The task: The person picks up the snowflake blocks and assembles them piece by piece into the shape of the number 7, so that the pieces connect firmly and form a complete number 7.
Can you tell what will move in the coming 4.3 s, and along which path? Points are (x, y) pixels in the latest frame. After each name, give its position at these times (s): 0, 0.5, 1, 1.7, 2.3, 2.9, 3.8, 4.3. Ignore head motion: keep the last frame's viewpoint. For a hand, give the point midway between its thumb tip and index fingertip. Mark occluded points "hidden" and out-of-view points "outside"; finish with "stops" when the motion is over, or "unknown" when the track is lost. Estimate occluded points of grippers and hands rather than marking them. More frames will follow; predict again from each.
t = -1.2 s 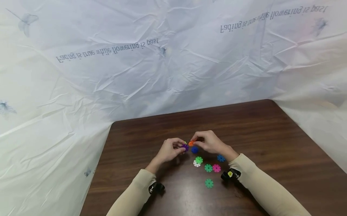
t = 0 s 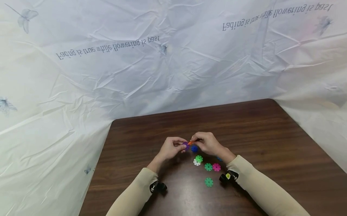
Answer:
right hand: (193, 144) (193, 145) (198, 139) (204, 140) (208, 145) (208, 147) (208, 146) (206, 144)

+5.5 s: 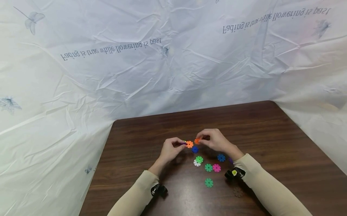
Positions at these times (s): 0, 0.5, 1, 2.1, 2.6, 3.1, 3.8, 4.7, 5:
orange snowflake block: (197, 142) (195, 142) (194, 142) (192, 142) stops
right hand: (199, 141) (197, 142) (196, 142) (195, 143) (196, 141) (197, 141) (195, 145) (195, 151) (195, 151)

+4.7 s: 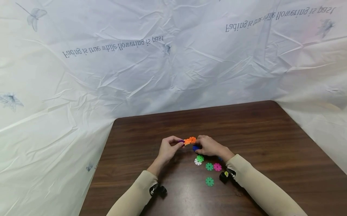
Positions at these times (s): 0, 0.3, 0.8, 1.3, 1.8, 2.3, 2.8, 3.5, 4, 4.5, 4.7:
dark blue snowflake block: (196, 148) (196, 148) (200, 143) (202, 139) (202, 139) (200, 140) stops
right hand: (196, 150) (196, 149) (199, 144) (201, 142) (201, 142) (199, 142) stops

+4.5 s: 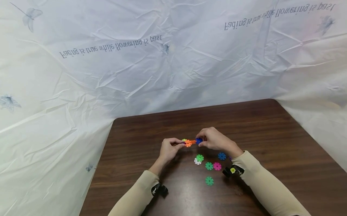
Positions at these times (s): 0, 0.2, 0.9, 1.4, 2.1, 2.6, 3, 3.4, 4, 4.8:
orange snowflake block: (193, 142) (193, 143) (191, 142) (192, 141) (191, 140) (191, 140) (192, 140) (192, 140) (191, 141) (186, 140)
dark blue snowflake block: (199, 141) (198, 141) (197, 142) (198, 139) (197, 138) (197, 138) (197, 139) (197, 139) (196, 139) (191, 136)
right hand: (199, 143) (198, 144) (197, 144) (198, 141) (198, 136) (197, 137) (198, 137) (198, 137) (205, 132) (204, 136)

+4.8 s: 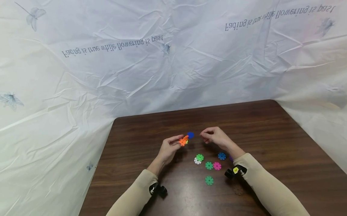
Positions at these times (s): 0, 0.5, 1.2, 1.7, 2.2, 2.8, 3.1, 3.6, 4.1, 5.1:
purple snowflake block: (178, 145) (179, 149) (179, 152) (179, 152) (177, 152) stops
orange snowflake block: (183, 142) (182, 142) (179, 146) (179, 147) stops
orange snowflake block: (186, 139) (185, 138) (179, 140) (178, 140) (178, 140) (178, 141) (179, 141) stops
dark blue snowflake block: (190, 135) (188, 133) (180, 134) (180, 135) (179, 136) (181, 136) (181, 137) stops
yellow snowflake block: (186, 142) (186, 142) (186, 142) (185, 141) (185, 140) (187, 137) (189, 136) (188, 132) (186, 132) (185, 135)
right hand: (203, 135) (193, 139) (184, 142) (184, 143) (184, 143) (188, 139) (189, 136) (190, 131) (189, 131) (187, 134)

